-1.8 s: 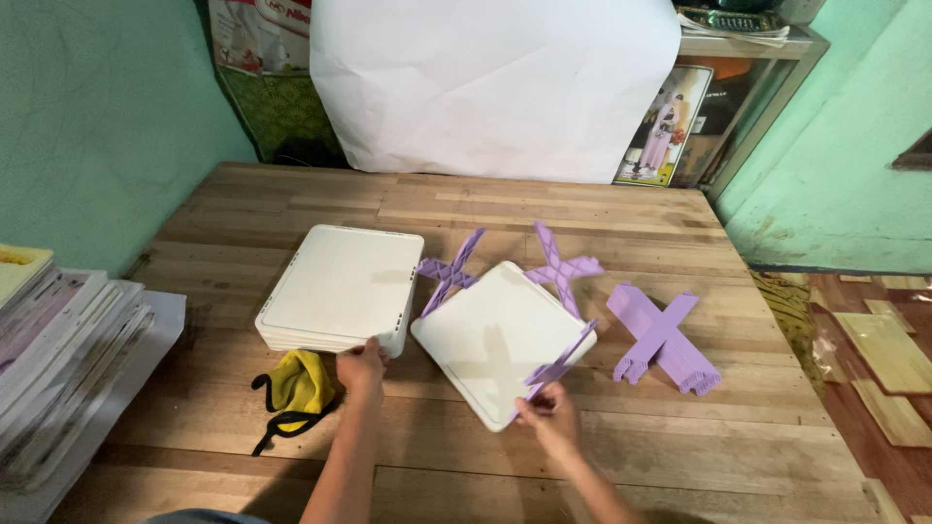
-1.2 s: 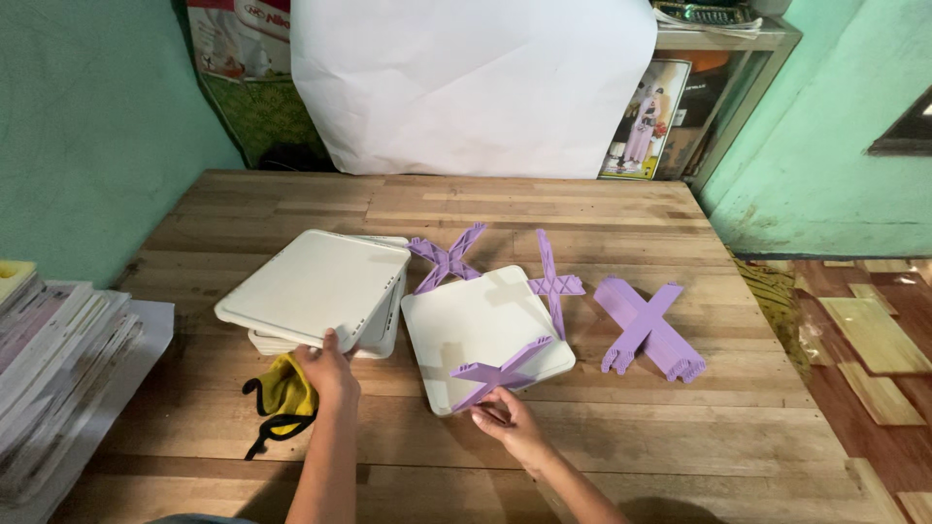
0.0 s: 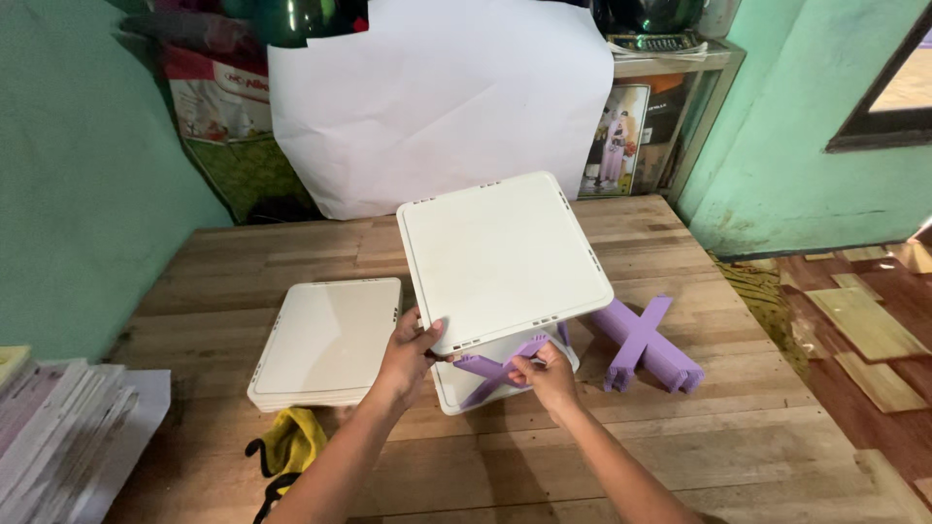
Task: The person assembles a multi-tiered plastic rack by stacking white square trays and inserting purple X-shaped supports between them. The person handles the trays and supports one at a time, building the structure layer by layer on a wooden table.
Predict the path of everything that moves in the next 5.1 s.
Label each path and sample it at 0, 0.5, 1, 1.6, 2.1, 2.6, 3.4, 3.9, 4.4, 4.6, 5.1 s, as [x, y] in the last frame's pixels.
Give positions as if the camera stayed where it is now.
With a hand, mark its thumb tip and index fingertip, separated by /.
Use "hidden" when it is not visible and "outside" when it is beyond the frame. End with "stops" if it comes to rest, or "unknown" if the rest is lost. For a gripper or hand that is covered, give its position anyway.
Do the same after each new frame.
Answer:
white rack base with purple X supports: [502, 370] [492, 372] stops
white square tray: [501, 259] [502, 272] [495, 275] [489, 280] stops
left hand: [439, 321]/[441, 310] [435, 320]/[435, 312] [429, 323]/[430, 315] [425, 325]/[425, 318] [426, 325]/[428, 322] [428, 329]/[428, 324] [425, 333]/[425, 326] [463, 350]/[458, 357] [461, 348]/[451, 358] [444, 349]/[458, 349] [446, 349]/[459, 349]
right hand: [515, 358]/[517, 354] [498, 356]/[502, 349] [531, 349]/[525, 339] [542, 325]/[522, 342] [535, 329]/[530, 341] [534, 330]/[529, 337] [518, 331]/[509, 344] stops

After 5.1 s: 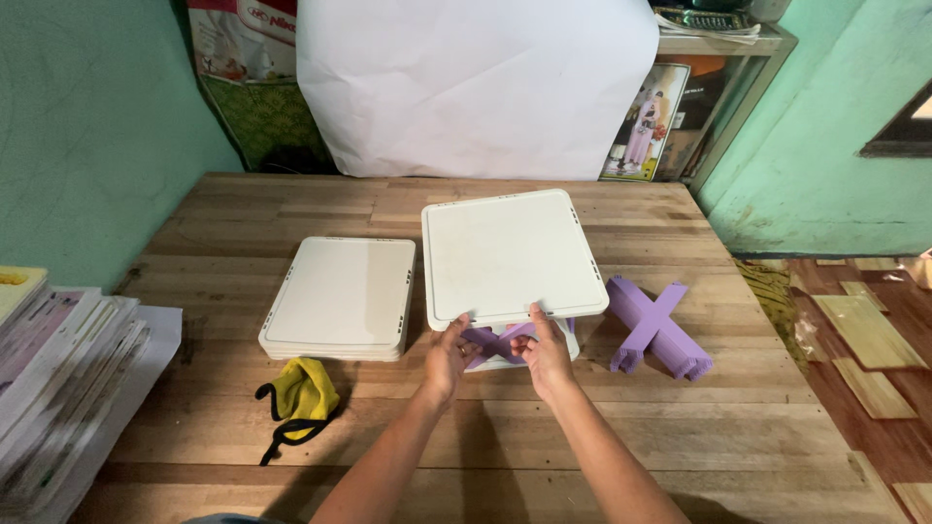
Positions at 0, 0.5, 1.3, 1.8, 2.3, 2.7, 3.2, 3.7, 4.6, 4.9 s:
white rack base with purple X supports: [498, 346] [497, 345] [512, 338] [511, 328] [510, 338] [512, 336] [501, 336] stops
left hand: [459, 316]/[470, 318] [459, 317]/[470, 319] [464, 312]/[463, 327] [486, 311]/[493, 317] [478, 310]/[484, 311] [448, 291]/[455, 299] [442, 291]/[442, 294] stops
right hand: [536, 305]/[526, 317] [550, 306]/[525, 315] [600, 299]/[595, 300] [537, 325]/[531, 326] [500, 344]/[495, 345] [530, 336]/[563, 322] [504, 333]/[526, 323] [495, 341]/[520, 332] [555, 298]/[537, 314] [553, 301]/[538, 314]

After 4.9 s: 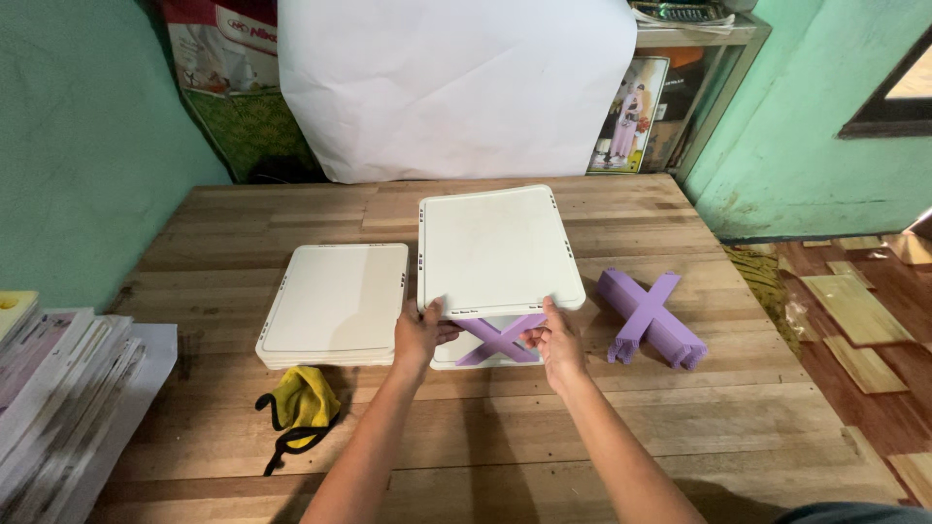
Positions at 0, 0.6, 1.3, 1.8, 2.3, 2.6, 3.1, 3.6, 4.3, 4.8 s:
left hand: [436, 297]/[438, 304] [468, 301]/[481, 305] [476, 306]/[478, 311] [471, 307]/[475, 303] [444, 309]/[477, 319] [445, 308]/[477, 314] [444, 305]/[454, 300] [446, 313]/[428, 329] [531, 320]/[476, 305] [457, 307]/[433, 282]
right hand: [548, 299]/[534, 313] [536, 293]/[515, 300] [533, 298]/[519, 307] [531, 299]/[519, 305] [552, 299]/[521, 301] [548, 296]/[520, 304] [547, 297]/[522, 302] [572, 291]/[566, 298] [547, 326]/[546, 332] [558, 323]/[579, 304]

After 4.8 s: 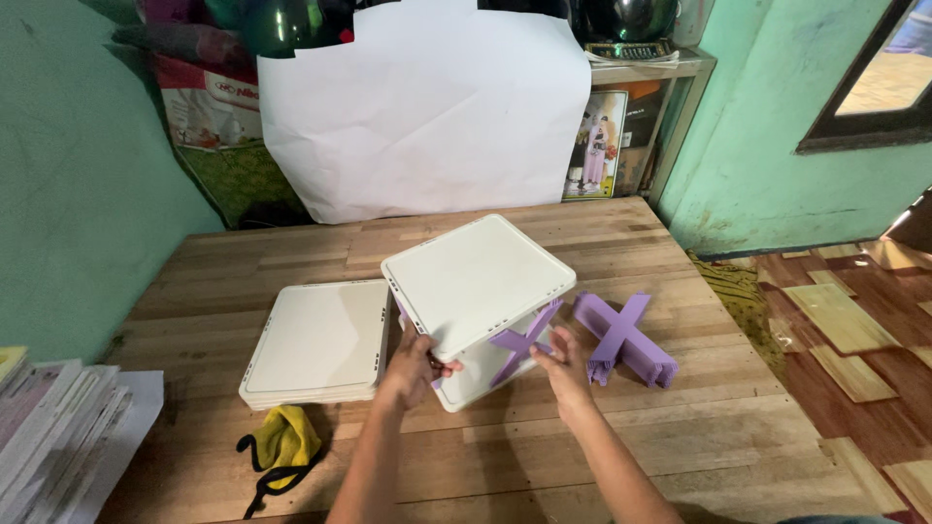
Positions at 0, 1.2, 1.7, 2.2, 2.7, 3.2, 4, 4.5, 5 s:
white rack base with purple X supports: [488, 364] [480, 375] stops
white square tray: [478, 281] [470, 290] stops
left hand: [432, 340]/[410, 316] [434, 332]/[445, 345] [429, 335]/[442, 348] [431, 339]/[447, 351] [435, 340]/[466, 347] stops
right hand: [534, 350]/[555, 330] [541, 326]/[515, 335] [537, 333]/[521, 333] [537, 335]/[518, 337] [522, 333]/[501, 342] [523, 333]/[504, 349] [552, 335]/[521, 338] [550, 333]/[529, 334] [589, 333]/[571, 340]

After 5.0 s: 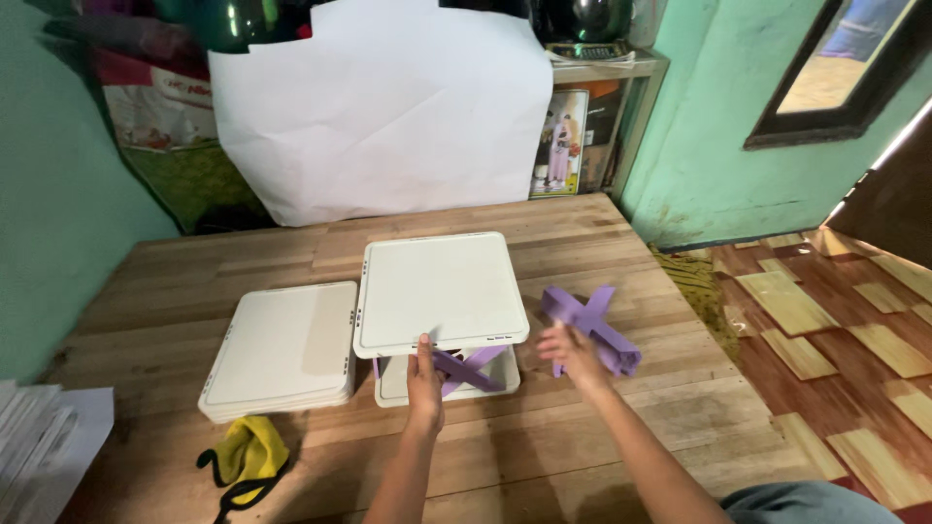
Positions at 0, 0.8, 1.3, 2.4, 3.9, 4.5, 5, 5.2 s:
purple X-shaped support: [588, 319] [586, 317] [620, 283] [472, 292] [480, 309] [477, 307] stops
left hand: [420, 339]/[434, 347] [431, 339]/[456, 359] [412, 362]/[396, 363] [437, 333]/[437, 323] [441, 345]/[440, 334] [431, 351]/[434, 331] [466, 354]/[444, 312] [462, 347]/[440, 315]
right hand: [559, 325]/[542, 333] [606, 348]/[617, 333] [625, 320]/[646, 307] [506, 319]/[507, 308] [511, 329]/[517, 323] [512, 327]/[513, 316] [484, 351]/[508, 305] [485, 344]/[508, 307]

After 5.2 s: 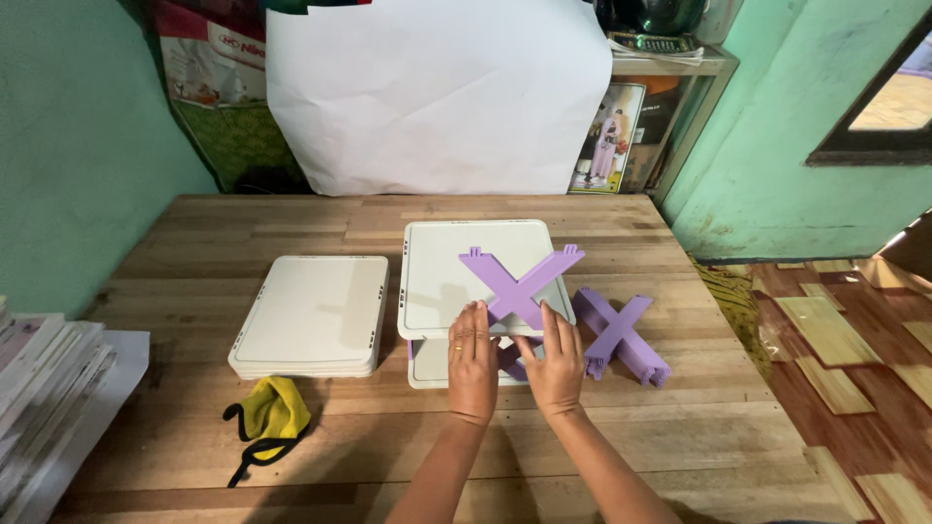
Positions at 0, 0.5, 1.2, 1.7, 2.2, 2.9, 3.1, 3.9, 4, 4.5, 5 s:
white rack base with purple X supports: [507, 364] [507, 364] [486, 357] [465, 345] [485, 359] [497, 359] stops
white square tray: [482, 275] [482, 275] [483, 270] [466, 265] [480, 272] [487, 269] stops
purple X-shaped support: [515, 294] [521, 294] [545, 272] [551, 235] [562, 214] [563, 207] stops
purple X-shaped support: [619, 326] [619, 326] [619, 326] [614, 326] [620, 327] [647, 266] [597, 264] [496, 275] [499, 279] [502, 289] [506, 295]
left hand: [493, 337]/[477, 302] [508, 351]/[480, 304] [430, 320]/[419, 311] [473, 328]/[445, 320] [541, 330]/[505, 332] [516, 340]/[509, 328] [512, 321]/[507, 307] [455, 314]/[457, 303] [454, 315]/[454, 305] [455, 321]/[454, 315] [453, 324]/[455, 319]
right hand: [516, 337]/[546, 303] [523, 340]/[550, 300] [515, 350]/[544, 302] [620, 350]/[627, 326] [634, 360]/[644, 347] [634, 312]/[660, 298] [597, 310]/[618, 292] [522, 312]/[529, 288] [522, 314]/[527, 292] [529, 315]/[533, 306] [533, 321]/[538, 311]

